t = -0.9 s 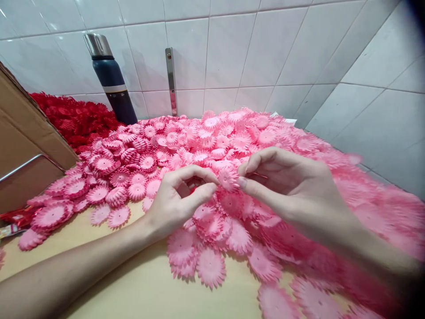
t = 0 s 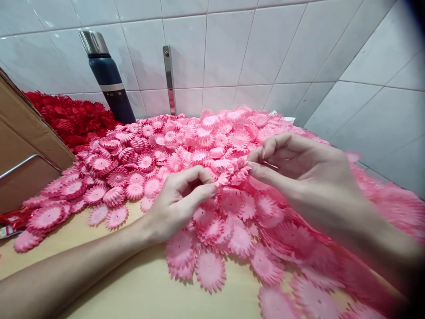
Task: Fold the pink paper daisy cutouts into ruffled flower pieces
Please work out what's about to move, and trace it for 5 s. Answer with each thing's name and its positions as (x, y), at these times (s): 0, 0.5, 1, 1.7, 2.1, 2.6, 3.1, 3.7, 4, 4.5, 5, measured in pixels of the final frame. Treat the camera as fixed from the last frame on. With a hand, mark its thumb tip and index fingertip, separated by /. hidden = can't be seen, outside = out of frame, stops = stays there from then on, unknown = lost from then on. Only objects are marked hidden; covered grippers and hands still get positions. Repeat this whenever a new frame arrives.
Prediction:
pink paper daisy cutout: (238, 175) (222, 181) (228, 191) (228, 180) (263, 135) (248, 144) (219, 178) (225, 189) (220, 188) (192, 150) (192, 154)
left hand: (218, 185)/(213, 198) (215, 187)/(215, 196) (238, 214)/(225, 213) (224, 175)/(220, 198) (203, 172)/(196, 199) (204, 172)/(206, 171) (225, 188)/(213, 189) (220, 189)/(218, 204) (217, 186)/(218, 194) (180, 155)/(188, 165) (195, 161)/(192, 168)
right hand: (246, 168)/(260, 163) (244, 176)/(229, 185) (233, 191)/(232, 188) (230, 172)/(241, 164) (265, 134)/(275, 135) (242, 155)/(239, 152) (225, 196)/(215, 178) (229, 198)/(221, 181) (224, 197)/(211, 180) (193, 148)/(188, 136) (193, 155)/(187, 150)

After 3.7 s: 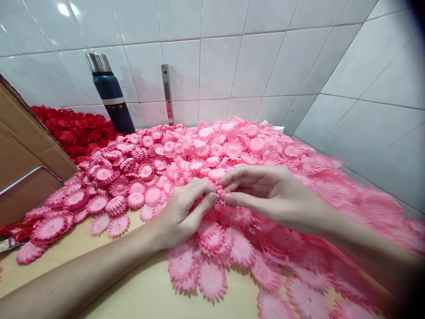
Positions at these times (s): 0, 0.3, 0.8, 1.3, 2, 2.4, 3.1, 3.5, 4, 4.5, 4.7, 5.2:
pink paper daisy cutout: (220, 196) (216, 195) (190, 161) (190, 165) (197, 147) (199, 148) (192, 162) (242, 114) hidden hidden hidden hidden
pink paper daisy cutout: hidden hidden hidden hidden hidden hidden hidden hidden (224, 133) (261, 116) (272, 100) (246, 103)
left hand: (216, 196)/(215, 210) (214, 193)/(215, 201) (180, 165)/(187, 175) (193, 170)/(191, 177) (182, 166)/(186, 175) (186, 168)/(190, 176) (183, 170)/(187, 178) (181, 175)/(183, 184) (190, 182)/(195, 179) (248, 116)/(248, 121) (282, 108)/(267, 114) (256, 116)/(248, 115)
right hand: (224, 205)/(217, 189) (219, 203)/(208, 188) (191, 159)/(186, 148) (192, 165)/(186, 160) (203, 152)/(205, 146) (213, 152)/(211, 151) (201, 162)/(206, 166) (239, 117)/(249, 118) (232, 131)/(231, 140) (276, 110)/(273, 120) (282, 102)/(283, 110) (246, 103)/(258, 123)

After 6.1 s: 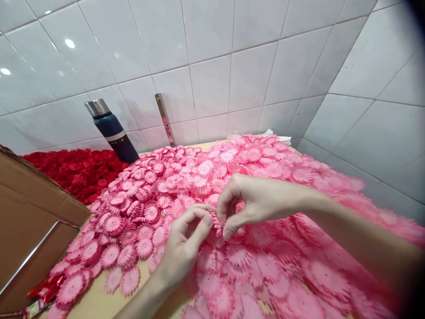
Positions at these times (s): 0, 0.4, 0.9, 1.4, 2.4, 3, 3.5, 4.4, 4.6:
pink paper daisy cutout: (216, 224) (213, 219) (209, 209) (210, 212) (203, 215) (210, 221) (206, 215) (207, 224) (209, 219)
left hand: (212, 217)/(218, 227) (221, 227)/(218, 233) (209, 217)/(210, 228) (206, 214)/(209, 221) (204, 217)/(208, 227) (211, 221)/(217, 235) (201, 216)/(208, 228) (205, 226)/(209, 237) (206, 224)/(209, 234)
right hand: (225, 239)/(225, 238) (228, 224)/(224, 235) (217, 218)/(222, 205) (220, 219)/(223, 207) (207, 235)/(211, 224) (216, 239)/(212, 222) (228, 188)/(228, 182) (215, 243)/(215, 231) (220, 224)/(220, 220)

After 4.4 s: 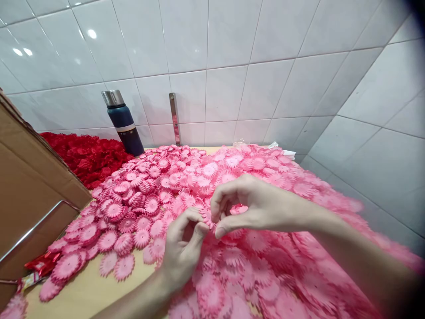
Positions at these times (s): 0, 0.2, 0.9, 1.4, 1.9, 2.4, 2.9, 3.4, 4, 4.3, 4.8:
pink paper daisy cutout: (209, 220) (211, 215) (216, 217) (214, 216) (211, 210) (210, 216) (208, 213) (212, 210) (211, 216) (206, 213) (214, 204)
left hand: (207, 221)/(208, 232) (207, 220)/(209, 230) (210, 220)/(211, 233) (211, 224)/(214, 235) (209, 221)/(207, 232) (198, 218)/(202, 224) (204, 221)/(212, 222) (200, 217)/(212, 222) (209, 219)/(212, 223) (201, 213)/(204, 220) (205, 215)/(215, 211)
right hand: (216, 237)/(216, 227) (222, 221)/(221, 217) (228, 224)/(223, 223) (218, 229)/(220, 215) (220, 216)/(219, 209) (221, 202)/(221, 204) (215, 215)/(207, 214) (221, 210)/(224, 207) (214, 238)/(226, 215) (229, 177)/(243, 176) (220, 201)/(226, 213)

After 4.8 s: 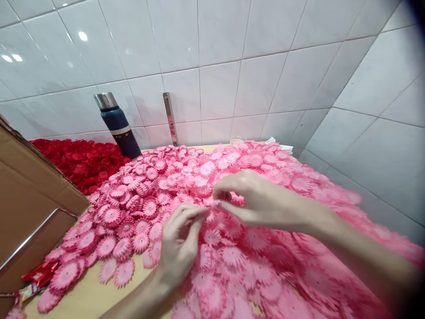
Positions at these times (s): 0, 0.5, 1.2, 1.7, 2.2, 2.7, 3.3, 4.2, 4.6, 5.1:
pink paper daisy cutout: (211, 205) (209, 211) (206, 211) (205, 214) (204, 209) (195, 213) (198, 213) (202, 216) (201, 207) (195, 211)
left hand: (202, 217)/(213, 212) (204, 216)/(206, 209) (208, 217)/(199, 214) (201, 208)/(200, 210) (206, 214)/(209, 213) (202, 214)/(204, 232) (202, 214)/(199, 232) (205, 217)/(205, 231) (196, 210)/(208, 220) (196, 211)/(198, 229)
right hand: (217, 201)/(224, 213) (213, 220)/(221, 213) (214, 219)/(207, 214) (210, 226)/(200, 214) (206, 213)/(212, 223) (204, 229)/(202, 226) (224, 175)/(225, 182) (216, 179)/(220, 190) (207, 210)/(202, 214) (201, 214)/(205, 218)

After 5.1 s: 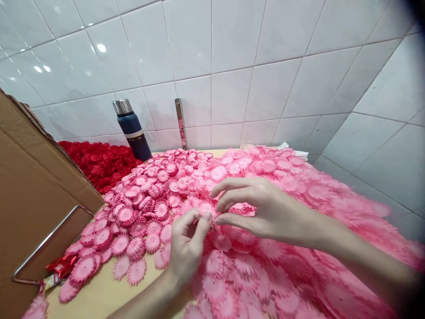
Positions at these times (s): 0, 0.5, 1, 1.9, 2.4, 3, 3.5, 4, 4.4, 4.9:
pink paper daisy cutout: hidden hidden hidden hidden (175, 193) (206, 205) (212, 205) (208, 208) (210, 214) (205, 213)
left hand: (210, 214)/(211, 232) (222, 228)/(225, 248) (193, 187)/(194, 187) (155, 205)/(152, 199) (173, 198)/(177, 190) (207, 207)/(205, 203) (189, 201)/(191, 184) (209, 216)/(202, 198) (215, 229)/(209, 202) (206, 220)/(205, 222)
right hand: (216, 217)/(219, 221) (225, 197)/(224, 206) (253, 162)/(255, 181) (252, 181)/(292, 193) (248, 187)/(278, 199) (221, 209)/(202, 206) (223, 204)/(214, 192) (221, 215)/(218, 218) (224, 217)/(209, 226) (230, 211)/(226, 223)

